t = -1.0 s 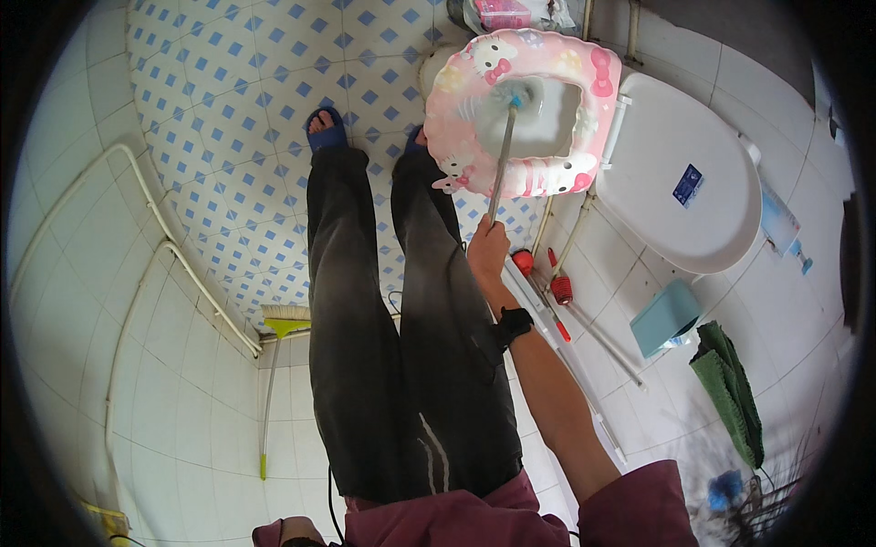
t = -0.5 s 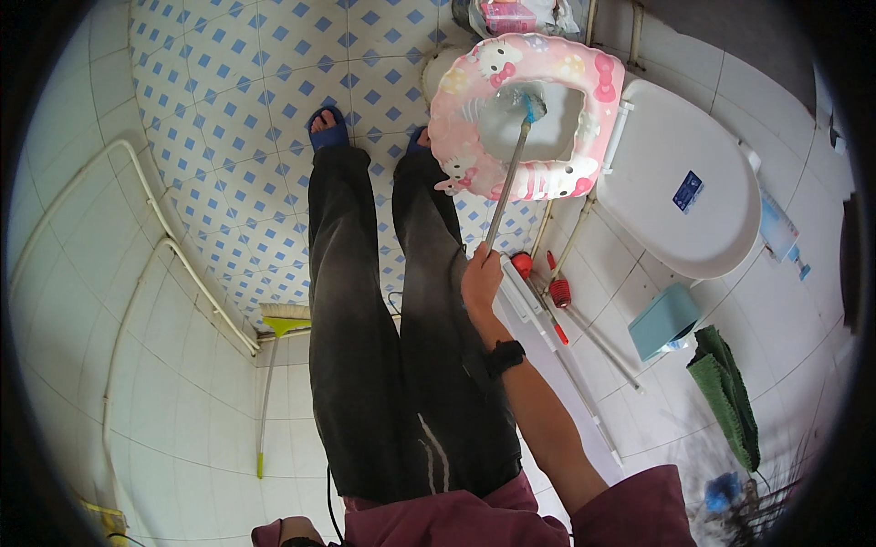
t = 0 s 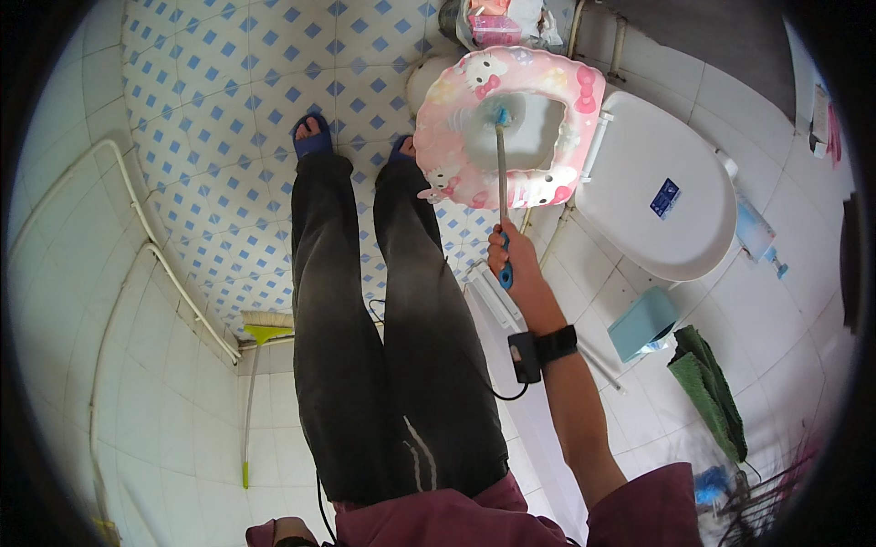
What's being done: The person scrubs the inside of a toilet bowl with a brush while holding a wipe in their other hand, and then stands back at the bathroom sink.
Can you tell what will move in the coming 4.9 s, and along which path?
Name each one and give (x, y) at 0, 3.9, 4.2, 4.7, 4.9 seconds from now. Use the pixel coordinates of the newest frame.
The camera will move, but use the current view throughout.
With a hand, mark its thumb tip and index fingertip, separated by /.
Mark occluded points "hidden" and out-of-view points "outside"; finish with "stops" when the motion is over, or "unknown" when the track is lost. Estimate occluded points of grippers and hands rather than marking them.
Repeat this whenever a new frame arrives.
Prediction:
toilet brush with metal shaft and blue grip: (502, 196) (545, 158) (550, 145) (552, 170) (545, 208)
right hand: (506, 219)/(498, 230) (567, 197)/(574, 204) (582, 177)/(591, 182) (583, 223)/(590, 233) (556, 260)/(542, 272)

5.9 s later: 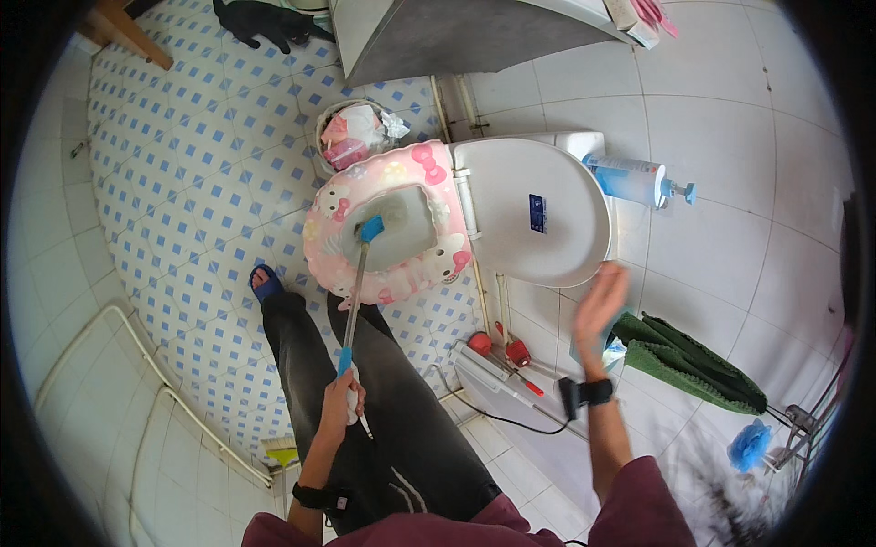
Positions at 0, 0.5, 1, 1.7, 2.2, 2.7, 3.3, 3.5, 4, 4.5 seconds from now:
toilet brush with metal shaft and blue grip: (356, 298) (360, 289) (367, 291) (369, 294) (368, 296) (383, 293) (387, 302) (404, 307) (412, 313) (426, 296)
crumpled white wipe: (352, 401) (357, 396) (372, 387) (381, 386) (382, 392) (292, 422) (186, 507) (163, 492) hidden hidden
left hand: (349, 370)/(356, 388) (352, 362)/(361, 380) (367, 357)/(374, 375) (372, 356)/(381, 377) (375, 360)/(384, 381) (292, 412)/(298, 403) (187, 512)/(187, 510) (179, 516)/(161, 497) unknown
right hand: (603, 269)/(597, 266) (614, 229)/(613, 213) (610, 222)/(611, 214) (620, 272)/(620, 264) (364, 313)/(362, 326) (383, 311)/(386, 322) (396, 314)/(394, 327) (422, 322)/(416, 334) (425, 330)/(420, 343) (445, 318)/(444, 321)

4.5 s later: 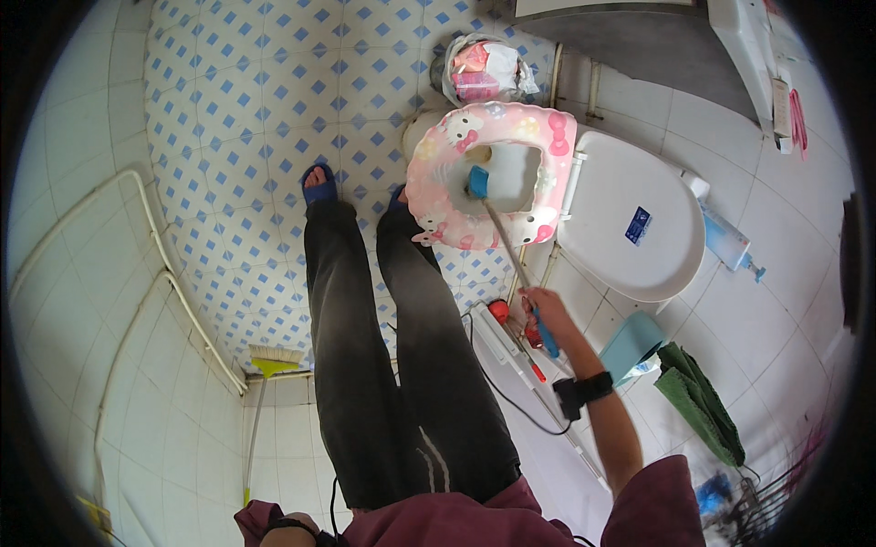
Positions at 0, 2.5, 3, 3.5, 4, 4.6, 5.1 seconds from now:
toilet brush with metal shaft and blue grip: (513, 260) (502, 263) (492, 266) (500, 289) (505, 295) (511, 290) (511, 281)
right hand: (527, 288)/(521, 290) (509, 287)/(504, 303) (505, 298)/(496, 314) (503, 316)/(493, 328) (498, 320)/(488, 321) (508, 312)/(493, 323) (501, 315)/(489, 331)

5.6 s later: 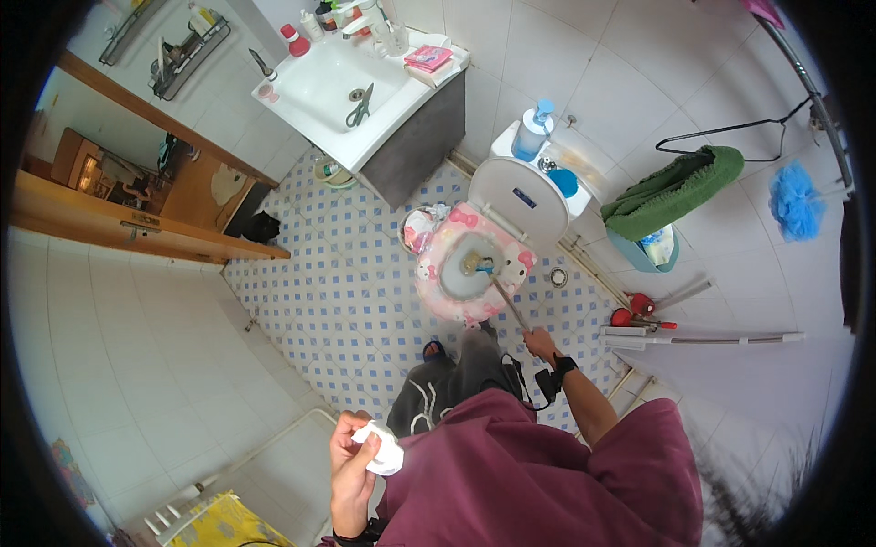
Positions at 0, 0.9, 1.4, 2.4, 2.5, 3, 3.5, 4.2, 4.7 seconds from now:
toilet brush with metal shaft and blue grip: (512, 306) (479, 327) (475, 323) (471, 315) (471, 316) (461, 312) (469, 306) (445, 293) (413, 275)
crumpled white wipe: (382, 449) (341, 447) (374, 433) (352, 471) (345, 477) (319, 483) (306, 451) hidden hidden
left hand: (379, 433)/(366, 426) (339, 437)/(331, 429) (371, 421)/(363, 417) (346, 458)/(345, 449) (337, 464)/(335, 454) (314, 472)/(317, 464) (300, 438)/(300, 426) (101, 324)/(108, 317) (38, 241)/(37, 238)
right hand: (524, 330)/(528, 343) (478, 346)/(481, 359) (473, 357)/(480, 369) (469, 360)/(475, 364) (464, 361)/(470, 367) (453, 353)/(456, 363) (476, 348)/(469, 354) (437, 328)/(438, 331) (414, 242)/(417, 249)

